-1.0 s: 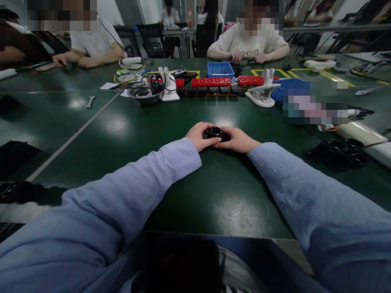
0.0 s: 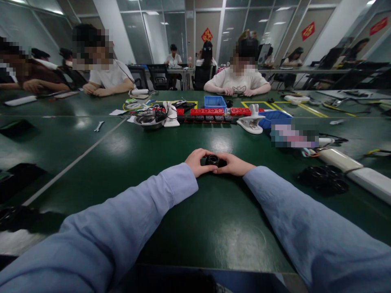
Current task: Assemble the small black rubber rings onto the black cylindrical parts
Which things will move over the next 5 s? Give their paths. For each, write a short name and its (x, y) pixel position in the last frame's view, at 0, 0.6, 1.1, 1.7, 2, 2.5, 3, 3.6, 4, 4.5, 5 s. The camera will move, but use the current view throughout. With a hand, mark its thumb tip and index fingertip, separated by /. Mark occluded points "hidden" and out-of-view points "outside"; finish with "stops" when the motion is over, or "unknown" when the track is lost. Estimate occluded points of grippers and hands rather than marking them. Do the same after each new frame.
right hand: (214, 172)/(210, 164) (208, 168)/(210, 156) (213, 172)/(209, 164) (209, 166)/(214, 159) (208, 170)/(208, 155) (211, 169)/(208, 160) (211, 169)/(210, 161) (209, 168)/(209, 156) (210, 169)/(207, 161) (207, 167)/(212, 160) (210, 168)/(210, 161)

